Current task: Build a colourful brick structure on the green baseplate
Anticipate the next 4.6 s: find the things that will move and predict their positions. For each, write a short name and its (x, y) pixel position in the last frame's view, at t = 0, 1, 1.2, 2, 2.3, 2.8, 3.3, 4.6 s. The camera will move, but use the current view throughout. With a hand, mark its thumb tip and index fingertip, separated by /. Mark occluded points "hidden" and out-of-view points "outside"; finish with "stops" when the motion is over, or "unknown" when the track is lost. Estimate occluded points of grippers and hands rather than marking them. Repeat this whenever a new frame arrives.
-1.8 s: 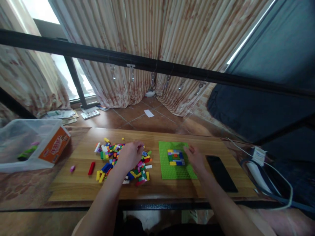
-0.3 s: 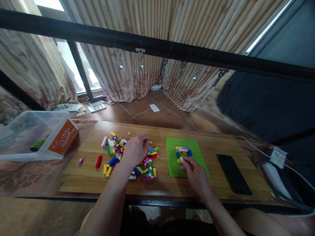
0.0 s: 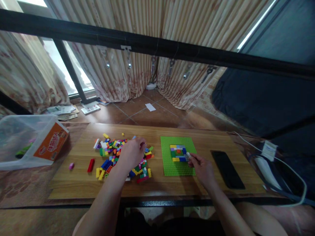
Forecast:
white narrow brick: (188, 155) (179, 153) stops
left hand: (145, 145)/(146, 148) (144, 144)/(145, 147) (144, 144)/(145, 148) (145, 145)/(145, 147) (145, 146)/(146, 150) (145, 145)/(144, 149) (139, 143)/(142, 145) (176, 168)/(179, 159)
right hand: (190, 156)/(188, 155) (181, 152)/(180, 153) (182, 151)/(182, 153) (180, 150)/(182, 153) (179, 150)/(182, 153) (193, 148)/(190, 150) (181, 160)/(179, 159) (181, 154)/(180, 155)

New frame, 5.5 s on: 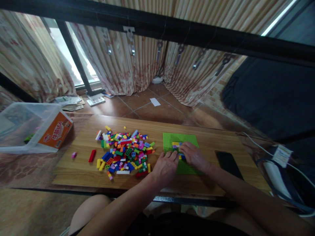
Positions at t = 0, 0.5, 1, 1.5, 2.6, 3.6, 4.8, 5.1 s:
white narrow brick: (182, 154) (182, 157) (152, 163) stops
dark green brick: hidden hidden hidden hidden (143, 162) (169, 166) (182, 145) (182, 145)
left hand: (176, 165)/(180, 157) (170, 154)/(173, 146) (137, 130)/(140, 126) (108, 115)/(114, 133) (43, 127)/(46, 142) (76, 122)/(74, 130) (90, 120)/(87, 128) (90, 120)/(88, 129)
right hand: (182, 151)/(178, 153) (183, 152)/(181, 154) (153, 159)/(153, 154) (158, 167)/(157, 162) (139, 163)/(137, 158) (173, 162)/(167, 162) (185, 148)/(184, 147) (186, 147)/(183, 147)

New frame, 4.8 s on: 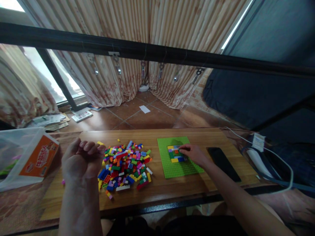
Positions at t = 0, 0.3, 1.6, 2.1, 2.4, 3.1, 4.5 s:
left hand: (81, 140)/(80, 149) (81, 140)/(80, 150) (82, 139)/(80, 149) (82, 139)/(81, 149) (82, 140)/(80, 149) (91, 139)/(90, 148) (82, 138)/(82, 150)
right hand: (180, 151)/(178, 150) (180, 150)/(178, 150) (181, 155)/(178, 150) (182, 156)/(179, 149) (182, 150)/(182, 147) (179, 152)/(183, 154) (187, 149)/(188, 154)

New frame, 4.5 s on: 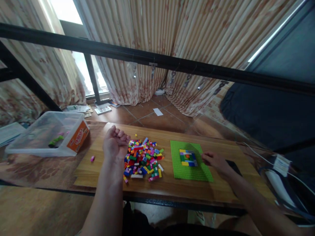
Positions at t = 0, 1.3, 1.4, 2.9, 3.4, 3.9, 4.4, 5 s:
small green brick: hidden hidden hidden (198, 164) (188, 158) (188, 158) (187, 159) (188, 163)
left hand: (117, 126)/(116, 134) (102, 126)/(103, 134) (103, 127)/(104, 134) (117, 127)/(116, 134) (117, 127)/(116, 134) (118, 126)/(116, 133) (116, 127)/(115, 134) (115, 127)/(116, 133)
right hand: (199, 154)/(200, 160) (150, 159)/(151, 160) (151, 159)/(150, 160) (197, 165)/(199, 163) (187, 158)/(191, 158) (191, 160)/(190, 157) (189, 159)/(186, 159) (184, 166)/(184, 167)

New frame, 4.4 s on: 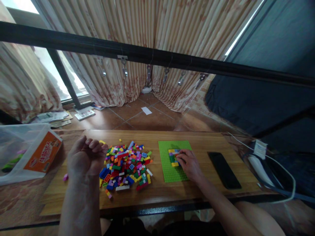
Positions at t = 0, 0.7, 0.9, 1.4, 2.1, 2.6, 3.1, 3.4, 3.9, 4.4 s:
left hand: (87, 137)/(84, 147) (86, 137)/(85, 145) (84, 137)/(85, 146) (79, 138)/(80, 147) (66, 141)/(67, 150) (70, 139)/(69, 148) (74, 139)/(72, 148) (75, 139)/(72, 148) (58, 142)/(59, 151) (54, 144)/(54, 154)
right hand: (178, 158)/(175, 159) (173, 168)/(173, 169) (156, 171)/(154, 173) (156, 171)/(152, 171) (141, 204)/(135, 205) (139, 187)/(135, 189) (140, 196)/(135, 197) (139, 199)/(135, 201) (127, 184)/(123, 185) (101, 177)/(101, 180)

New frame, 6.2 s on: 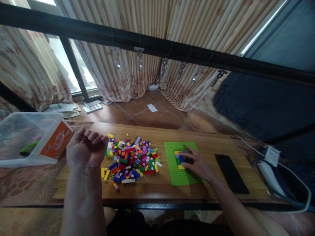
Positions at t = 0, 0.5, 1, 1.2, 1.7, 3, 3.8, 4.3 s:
left hand: (87, 130)/(85, 137) (88, 130)/(86, 137) (96, 130)/(95, 137) (102, 129)/(102, 137) (107, 128)/(105, 138) (97, 127)/(97, 136) (80, 130)/(80, 138) (83, 129)/(83, 137)
right hand: (182, 163)/(180, 155) (184, 156)/(185, 149) (181, 157)/(183, 148) (181, 157)/(183, 148) (182, 161)/(184, 149) (183, 169)/(187, 155) (137, 167)/(134, 164) (152, 161)/(148, 158)

